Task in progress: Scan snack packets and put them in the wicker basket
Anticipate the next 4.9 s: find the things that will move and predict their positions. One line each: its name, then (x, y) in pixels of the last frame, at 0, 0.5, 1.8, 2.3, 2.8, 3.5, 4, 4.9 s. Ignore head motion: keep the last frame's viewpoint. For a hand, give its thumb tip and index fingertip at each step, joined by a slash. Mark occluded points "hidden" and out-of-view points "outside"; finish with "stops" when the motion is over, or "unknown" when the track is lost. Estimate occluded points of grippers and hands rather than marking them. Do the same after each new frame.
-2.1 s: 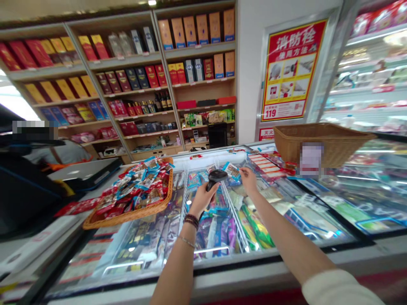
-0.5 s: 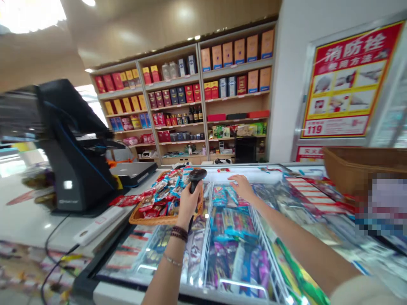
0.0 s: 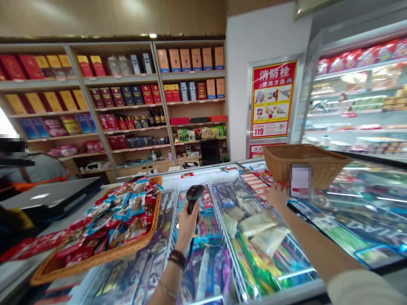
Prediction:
black handheld barcode scanner: (194, 195) (187, 197) (200, 200) (196, 198) (160, 187) (89, 205) (167, 186) (200, 200)
red-edged snack packet: hidden (224, 191) (218, 191) (218, 191) (196, 184) (139, 191) hidden hidden
left hand: (201, 198)/(198, 211) (194, 199)/(191, 212) (205, 206)/(202, 214) (201, 202)/(199, 212) (166, 190)/(165, 203) (99, 205)/(98, 223) (176, 191)/(172, 205) (207, 204)/(204, 215)
right hand: (264, 187)/(267, 183) (225, 196)/(224, 184) (219, 197)/(225, 196) (219, 196)/(224, 196) (199, 186)/(201, 187) (146, 192)/(139, 190) (226, 192)/(223, 184) (258, 193)/(264, 187)

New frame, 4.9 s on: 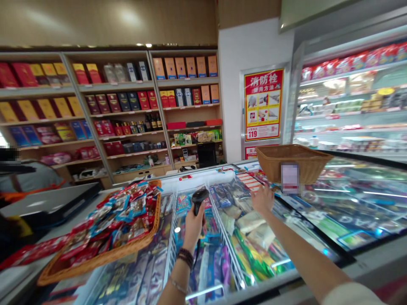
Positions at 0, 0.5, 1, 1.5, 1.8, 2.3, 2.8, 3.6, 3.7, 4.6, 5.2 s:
blue-edged snack packet: hidden hidden (233, 191) (215, 193) (215, 196) (214, 192) (217, 190) stops
left hand: (206, 201)/(203, 212) (208, 201)/(205, 212) (204, 201)/(201, 213) (199, 201)/(197, 212) (200, 200)/(198, 211) (197, 201)/(195, 213) (205, 206)/(201, 212) (206, 207)/(202, 213) stops
right hand: (253, 191)/(258, 185) (250, 192)/(254, 189) (234, 195)/(240, 190) (213, 194)/(212, 192) (211, 201)/(216, 195) (216, 198)/(217, 194) (220, 192)/(222, 189) (222, 191)/(222, 190) (222, 191)/(222, 190) stops

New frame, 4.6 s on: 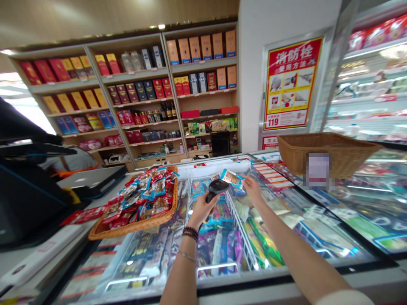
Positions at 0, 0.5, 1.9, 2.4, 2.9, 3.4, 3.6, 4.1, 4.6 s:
black handheld barcode scanner: (217, 187) (217, 187) (164, 171) (113, 190) (159, 173) (212, 177) (207, 179) (210, 180) (213, 179)
blue-edged snack packet: (233, 179) (234, 179) (196, 166) (155, 176) hidden hidden hidden hidden hidden
left hand: (222, 195)/(215, 201) (222, 195)/(216, 201) (170, 175)/(167, 184) (123, 191)/(119, 202) (168, 176)/(164, 187) (218, 179)/(213, 191) (213, 182)/(209, 193) (215, 183)/(213, 192) (219, 182)/(215, 191)
right hand: (239, 179)/(238, 176) (240, 179)/(239, 176) (199, 166)/(202, 165) (155, 180)/(152, 178) (186, 180)/(182, 180) (253, 169)/(254, 162) (251, 166)/(251, 160) (246, 166)/(246, 168) unknown

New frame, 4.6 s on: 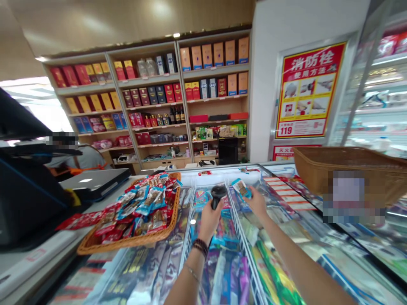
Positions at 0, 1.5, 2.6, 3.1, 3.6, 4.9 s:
black handheld barcode scanner: (218, 193) (226, 200) (227, 201) (193, 185) hidden (206, 193)
blue-edged snack packet: hidden (240, 189) (242, 190) (230, 178) (168, 174) hidden
left hand: (225, 198)/(220, 208) (232, 209)/(225, 215) (233, 211)/(225, 216) (199, 192)/(195, 201) unknown

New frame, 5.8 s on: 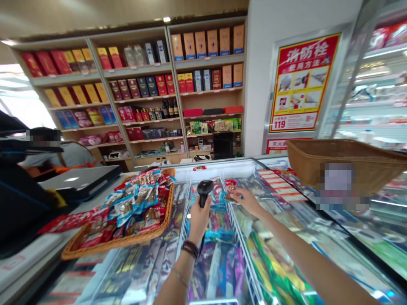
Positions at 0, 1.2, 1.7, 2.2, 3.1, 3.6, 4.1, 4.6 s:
black handheld barcode scanner: (205, 189) (209, 192) (212, 193) (222, 197) (225, 198) (218, 194) (166, 180) (85, 197)
blue-edged snack packet: (231, 197) (236, 225) stops
red-edged snack packet: (231, 185) (244, 195) (234, 189) (239, 179) (242, 180) (242, 181) (208, 169) (144, 177)
left hand: (213, 194)/(209, 204) (218, 198)/(213, 206) (220, 200)/(215, 208) (229, 207)/(223, 211) (231, 210)/(224, 214) (226, 205)/(219, 209) (172, 187)/(169, 197) (95, 202)/(94, 220)
right hand: (230, 194)/(232, 198) (245, 188)/(245, 187) (230, 184)/(231, 186) (238, 175)/(238, 174) (241, 176)/(242, 177) (242, 178)/(243, 178) (207, 166)/(209, 165) (141, 184)/(145, 174)

